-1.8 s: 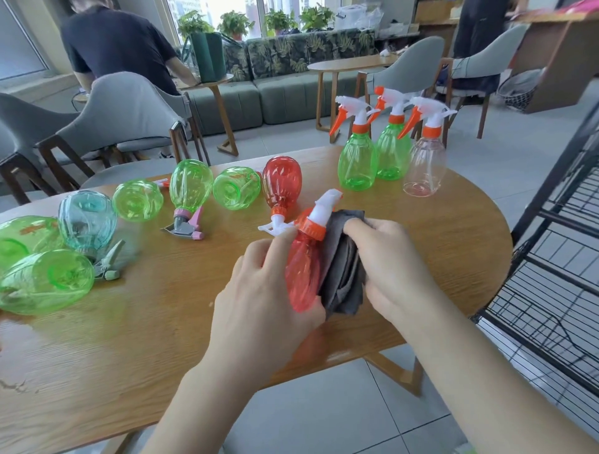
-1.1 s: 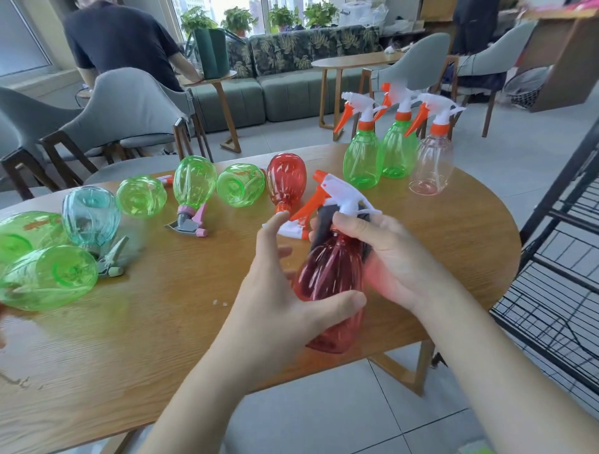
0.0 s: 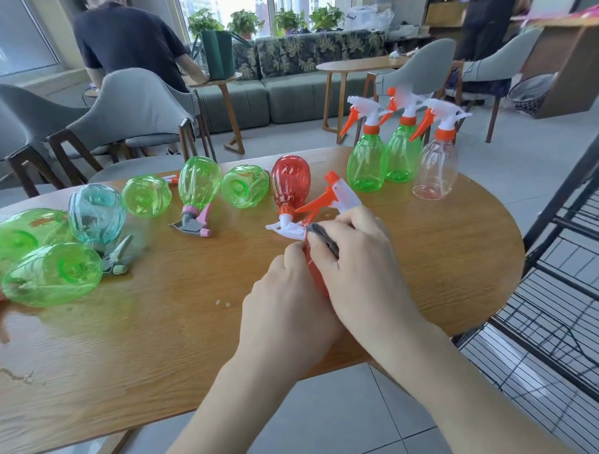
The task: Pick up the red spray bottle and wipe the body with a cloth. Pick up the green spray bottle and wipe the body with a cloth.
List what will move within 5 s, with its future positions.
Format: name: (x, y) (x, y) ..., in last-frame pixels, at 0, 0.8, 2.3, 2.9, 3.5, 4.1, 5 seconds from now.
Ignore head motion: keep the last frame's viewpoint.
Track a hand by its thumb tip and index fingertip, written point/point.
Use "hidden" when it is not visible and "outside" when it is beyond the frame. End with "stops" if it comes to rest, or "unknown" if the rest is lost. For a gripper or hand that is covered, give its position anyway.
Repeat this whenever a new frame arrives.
red spray bottle: (316, 267) (329, 270) (323, 248) (374, 195) (373, 170) (385, 170) (385, 170)
green spray bottle with white and orange trigger: (51, 275) (51, 275) (51, 275) (51, 275) (51, 275) (51, 275) (137, 260)
dark grey cloth: (324, 239) (332, 212) (387, 245) (447, 237) (432, 233) (368, 256) (88, 351)
left hand: (339, 282)/(315, 256) (362, 294)/(318, 248) (361, 276)/(321, 240) (413, 209)/(360, 175) (411, 183)/(355, 161) (322, 219)/(307, 199) (63, 246)/(20, 256)
right hand: (312, 231)/(312, 237) (324, 208)/(322, 198) (397, 212)/(399, 208) (461, 205)/(459, 206) (450, 204)/(446, 200) (368, 215)/(365, 211) (73, 298)/(66, 308)

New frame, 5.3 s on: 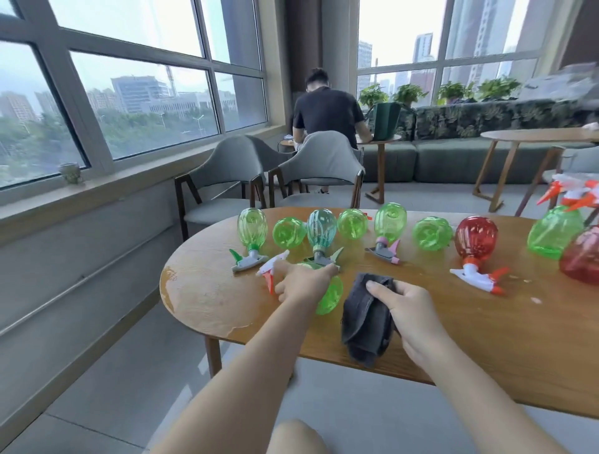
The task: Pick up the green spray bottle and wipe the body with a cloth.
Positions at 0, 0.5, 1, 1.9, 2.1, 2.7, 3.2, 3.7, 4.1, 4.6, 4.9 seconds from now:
green spray bottle with white and orange trigger: (323, 290) (391, 266) (475, 271) (483, 298) (482, 300) (477, 304) (466, 292) (471, 290) (494, 316) (476, 306) (469, 305)
dark grey cloth: (367, 318) (486, 331) (561, 324) (579, 292) (574, 284) (561, 294) (509, 325) (510, 317) (581, 310) (563, 302) (547, 301)
left hand: (334, 265)/(284, 268) (461, 289)/(393, 254) (557, 299)/(502, 261) (546, 315)/(518, 278) (560, 305)/(517, 276) (517, 277)/(518, 279) (496, 268)/(533, 295) (494, 267)/(536, 297) (520, 284)/(527, 285) (511, 273)/(530, 285) (516, 268)/(522, 283)
right hand: (367, 285)/(364, 291) (494, 290)/(486, 286) (572, 284)/(562, 276) (578, 267)/(581, 252) (559, 269)/(556, 255) (544, 283)/(539, 272) (505, 315)/(498, 303) (510, 309)/(503, 296) (573, 275)/(570, 267) (546, 292)/(540, 275) (535, 293)/(529, 278)

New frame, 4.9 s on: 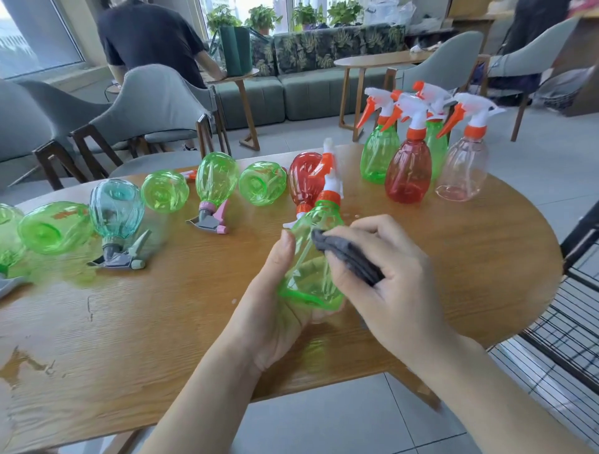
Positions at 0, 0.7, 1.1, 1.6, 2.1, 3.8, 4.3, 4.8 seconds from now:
green spray bottle with white and orange trigger: (314, 256) (313, 246) (328, 261) (316, 260) (314, 247) (325, 260) stops
dark grey cloth: (350, 256) (303, 309) (377, 244) (351, 264) (328, 283) (368, 255) (373, 250) (377, 245)
left hand: (303, 227)/(334, 233) (294, 233)/(335, 252) (317, 240)/(345, 234) (308, 240)/(340, 247) (301, 234)/(341, 241) (320, 243)/(342, 236) unknown
right hand: (337, 250)/(330, 231) (299, 295)/(296, 278) (362, 232)/(358, 214) (341, 258)/(332, 240) (328, 271)/(320, 252) (357, 241)/(349, 224) unknown

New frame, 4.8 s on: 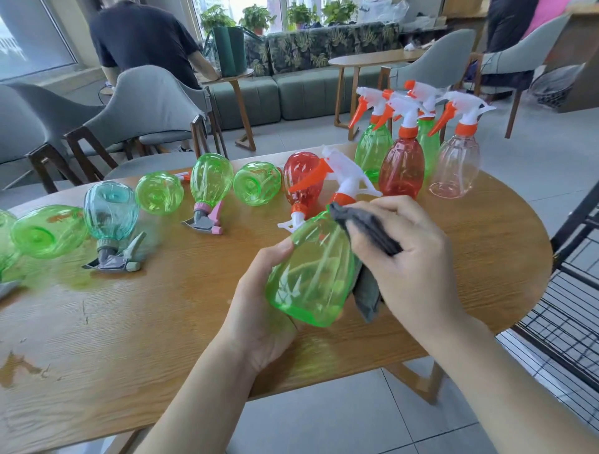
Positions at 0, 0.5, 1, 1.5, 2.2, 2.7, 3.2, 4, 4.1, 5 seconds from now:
green spray bottle with white and orange trigger: (316, 262) (317, 262) (304, 247) (306, 259) (309, 265) (290, 245) (316, 265) (298, 243) (302, 241) (302, 254)
dark grey cloth: (369, 243) (365, 246) (296, 305) (354, 249) (353, 257) (361, 249) (370, 242) (304, 307) (309, 299) (339, 275)
left hand: (299, 249)/(328, 242) (315, 248)/(335, 237) (283, 232)/(324, 268) (289, 240)/(326, 236) (298, 239)/(333, 242) (257, 224)/(290, 235) (274, 237)/(320, 234) (275, 230)/(318, 237) (288, 235)/(321, 235) (288, 235)/(327, 244)
right hand: (355, 224)/(348, 207) (351, 231)/(340, 216) (289, 289)/(288, 271) (343, 240)/(335, 221) (342, 248)/(334, 232) unknown

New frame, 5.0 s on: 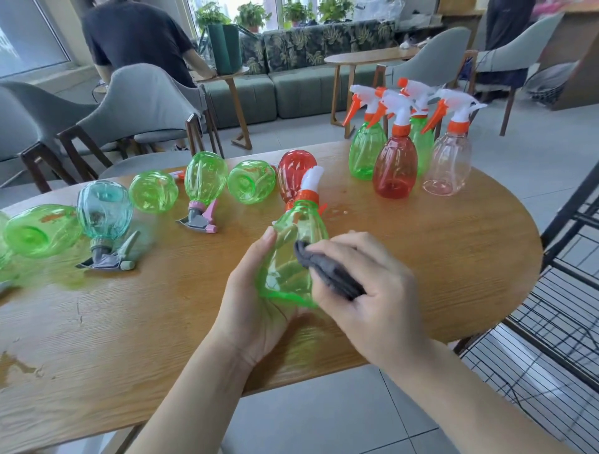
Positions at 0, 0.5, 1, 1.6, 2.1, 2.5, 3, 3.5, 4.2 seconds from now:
green spray bottle with white and orange trigger: (294, 251) (293, 242) (303, 253) (295, 243) (308, 259) (312, 257) (295, 246) (301, 256) (297, 243)
dark grey cloth: (330, 271) (298, 303) (353, 249) (312, 294) (362, 238) (359, 242) (292, 313) (352, 250) (291, 303)
left hand: (280, 232)/(319, 241) (275, 228)/(312, 236) (293, 244)/(319, 237) (279, 229)/(322, 236) (295, 240)/(328, 236) (306, 240)/(331, 233) (271, 228)/(315, 244) (292, 232)/(325, 231) (279, 230)/(319, 256)
right hand: (321, 264)/(316, 245) (291, 281)/(290, 268) (337, 234)/(331, 221) (302, 280)/(295, 262) (350, 221)/(343, 207) (344, 227)/(335, 213) (283, 295)/(282, 278) (340, 240)/(335, 222) (283, 286)/(281, 267)

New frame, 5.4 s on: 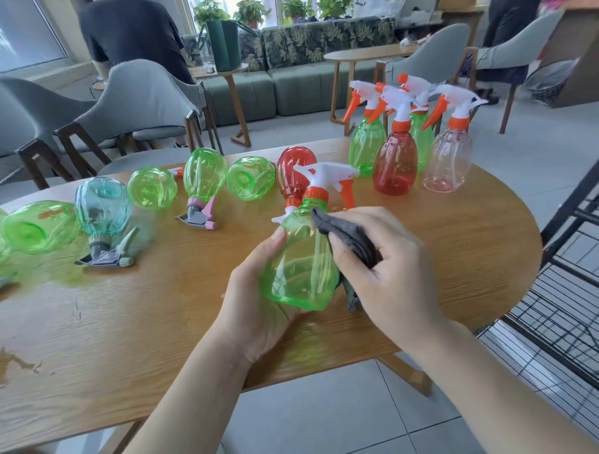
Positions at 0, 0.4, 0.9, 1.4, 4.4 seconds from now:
green spray bottle with white and orange trigger: (302, 254) (285, 236) (303, 255) (305, 248) hidden
dark grey cloth: (350, 242) (292, 287) (352, 229) (352, 233) hidden
left hand: (293, 234)/(325, 230) (264, 220)/(309, 237) (283, 229)/(310, 231) (295, 254)/(315, 240) unknown
right hand: (340, 234)/(332, 214) (292, 276)/(285, 260) (345, 222)/(336, 199) (346, 225)/(338, 207) unknown

